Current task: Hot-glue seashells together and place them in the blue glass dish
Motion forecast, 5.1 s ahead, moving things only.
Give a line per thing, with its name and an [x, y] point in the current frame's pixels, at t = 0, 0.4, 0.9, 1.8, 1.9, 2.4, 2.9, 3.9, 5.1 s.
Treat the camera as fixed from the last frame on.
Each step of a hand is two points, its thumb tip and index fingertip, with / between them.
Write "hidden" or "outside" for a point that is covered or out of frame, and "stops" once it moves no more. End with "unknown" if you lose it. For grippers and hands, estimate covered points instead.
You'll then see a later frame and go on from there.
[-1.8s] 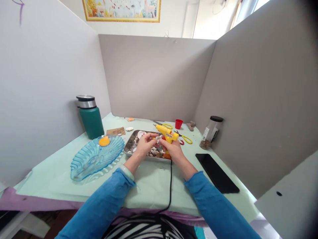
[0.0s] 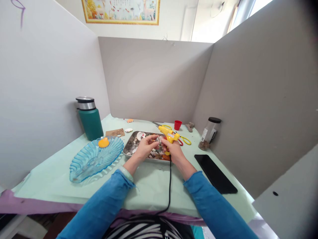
yellow hot glue gun: [170, 134] [169, 135] [169, 134] [170, 134] [169, 134] [169, 134] [169, 134] [159, 143] [162, 146]
small grey seashell cluster: [159, 140] [159, 141] [160, 140] [160, 141] [160, 141] [160, 140] [159, 140] [152, 137] [159, 140]
left hand: [162, 143]/[160, 137] [162, 142]/[160, 138] [162, 144]/[160, 137] [160, 139]/[157, 138] [159, 139]/[157, 138] [160, 141]/[159, 138] [160, 141]/[159, 137] [155, 135]/[153, 133] [161, 140]/[159, 138]
right hand: [161, 138]/[163, 140] [160, 138]/[162, 140] [160, 139]/[162, 140] [161, 137]/[163, 140] [161, 137]/[162, 140] [160, 138]/[162, 141] [160, 138]/[162, 140] [160, 146]/[163, 141] [162, 141]/[160, 141]

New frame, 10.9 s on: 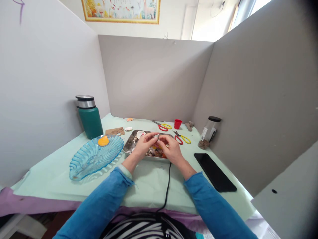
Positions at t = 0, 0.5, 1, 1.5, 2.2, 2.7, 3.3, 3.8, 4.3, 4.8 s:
right hand: [159, 141]/[158, 141] [160, 141]/[158, 141] [161, 139]/[159, 141] [162, 139]/[161, 143] [159, 142]/[159, 146] [157, 143]/[158, 145] [159, 141]/[157, 134] [158, 142]/[157, 136] stops

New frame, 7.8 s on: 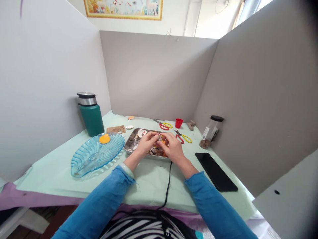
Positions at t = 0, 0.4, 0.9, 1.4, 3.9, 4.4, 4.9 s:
small grey seashell cluster: [160, 137] [160, 137] [159, 137] [159, 138] [113, 145] stops
right hand: [159, 141]/[159, 135] [159, 140]/[159, 136] [159, 141]/[159, 135] [159, 140]/[159, 137] [163, 137]/[161, 136] [163, 137]/[160, 136] [158, 146]/[162, 141]

